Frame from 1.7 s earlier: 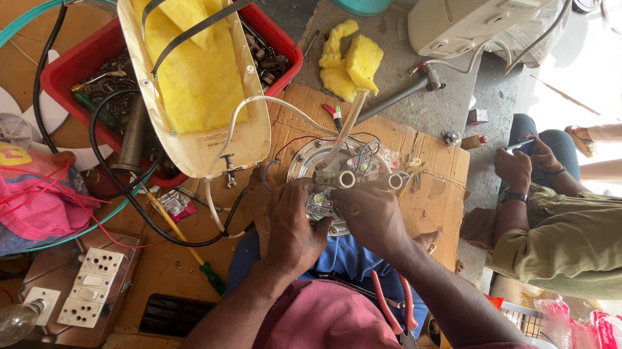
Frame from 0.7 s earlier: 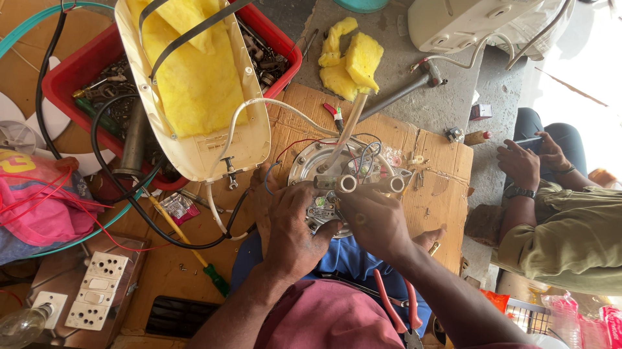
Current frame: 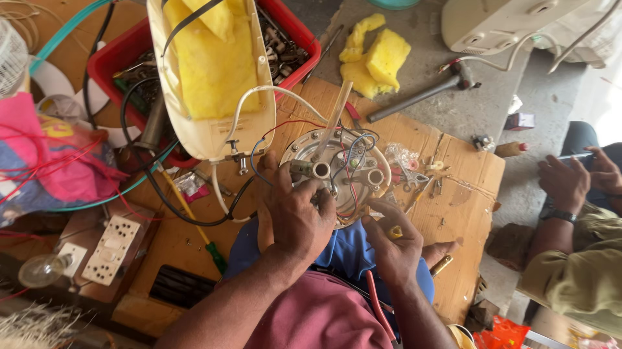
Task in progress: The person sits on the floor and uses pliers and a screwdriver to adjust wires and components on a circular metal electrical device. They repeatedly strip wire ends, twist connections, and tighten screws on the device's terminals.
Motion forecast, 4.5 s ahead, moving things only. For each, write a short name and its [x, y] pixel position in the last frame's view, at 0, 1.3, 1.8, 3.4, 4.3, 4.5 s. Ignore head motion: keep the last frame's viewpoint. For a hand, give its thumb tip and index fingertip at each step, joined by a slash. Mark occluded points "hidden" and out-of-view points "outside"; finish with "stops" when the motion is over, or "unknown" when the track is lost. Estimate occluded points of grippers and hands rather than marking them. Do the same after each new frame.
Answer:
red-handled pliers: [381, 310] [381, 310] [381, 310] [381, 310] [385, 304] [419, 329]
circular metal heater assembly with wires: [333, 176] [329, 176] [328, 176] [303, 168] [316, 176] [317, 175]
left hand: [325, 192]/[322, 189] [323, 191]/[325, 187] [324, 190]/[320, 186] [289, 197]/[283, 186] [312, 203]/[308, 183] [313, 204]/[308, 180]
right hand: [366, 221]/[372, 205] [357, 216]/[363, 202] [350, 218]/[358, 206] [436, 256]/[438, 243] [377, 304]/[394, 270] [427, 307]/[414, 283]

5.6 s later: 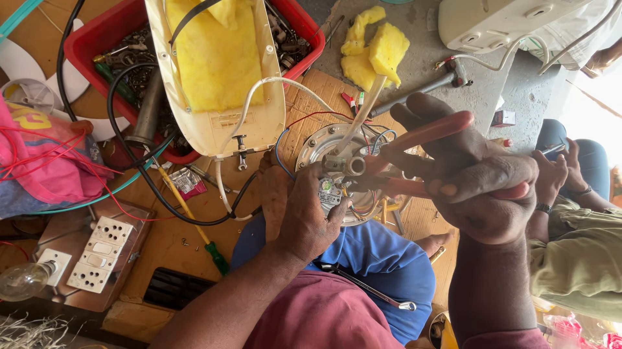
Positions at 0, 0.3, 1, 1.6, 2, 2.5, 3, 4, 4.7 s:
red-handled pliers: [408, 163] [400, 166] [398, 181] [398, 176] [396, 180] [393, 178] [380, 175] [380, 172] [375, 170]
left hand: [348, 202]/[328, 164] [347, 201]/[327, 164] [348, 200]/[330, 164] [348, 199]/[331, 169] [349, 199]/[331, 176] [349, 200]/[332, 178] [349, 199]/[332, 178] [349, 199]/[344, 171] [350, 199]/[343, 169]
right hand: [454, 198]/[454, 198] [466, 209]/[466, 212] [433, 193]/[432, 190] [464, 213]/[496, 208] [436, 204]/[454, 211] [457, 210]/[482, 193] [452, 210]/[447, 210] [435, 197]/[458, 200] [447, 199]/[472, 184]

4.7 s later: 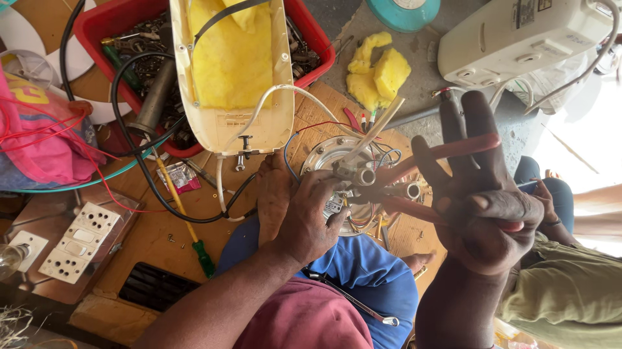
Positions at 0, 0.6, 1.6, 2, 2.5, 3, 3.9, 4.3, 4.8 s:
right hand: [453, 219]/[484, 207] [437, 198]/[454, 181] [435, 197]/[454, 194] [438, 204]/[454, 194] [449, 208]/[469, 190] [459, 218]/[474, 217] [440, 206]/[464, 203] [436, 191]/[445, 196] [441, 207]/[459, 202]

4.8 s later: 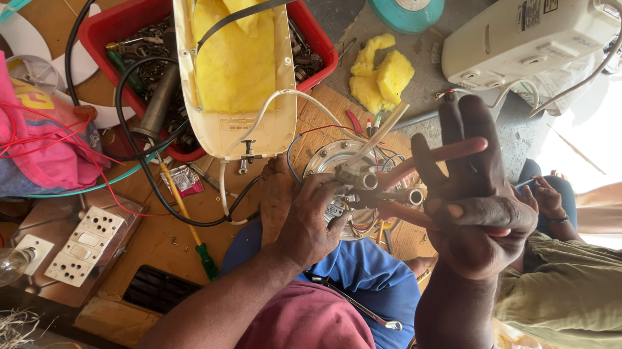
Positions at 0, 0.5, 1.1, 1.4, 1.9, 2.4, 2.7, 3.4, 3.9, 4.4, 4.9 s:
red-handled pliers: [400, 190] [406, 195] [407, 195] [409, 188] [411, 187] [413, 188] [414, 189] [424, 197] [419, 206] [419, 200] [421, 195]
right hand: [441, 217]/[460, 213] [439, 205]/[459, 197] [454, 199]/[468, 200] [477, 225]/[501, 204] [474, 224]/[486, 230] [465, 220]/[491, 238] [460, 223]/[485, 244] [456, 203]/[480, 196] [451, 189]/[458, 189] [456, 188]/[468, 191] [465, 195]/[461, 180]

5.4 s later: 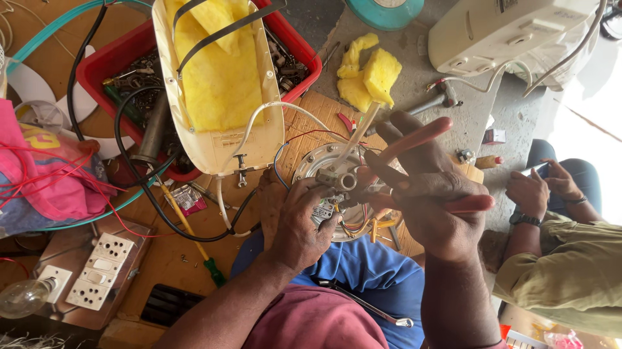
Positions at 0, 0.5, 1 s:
red-handled pliers: [394, 178] [392, 182] [391, 197]
right hand: [466, 190]/[403, 172] [410, 191]/[396, 165] [390, 186]/[385, 183]

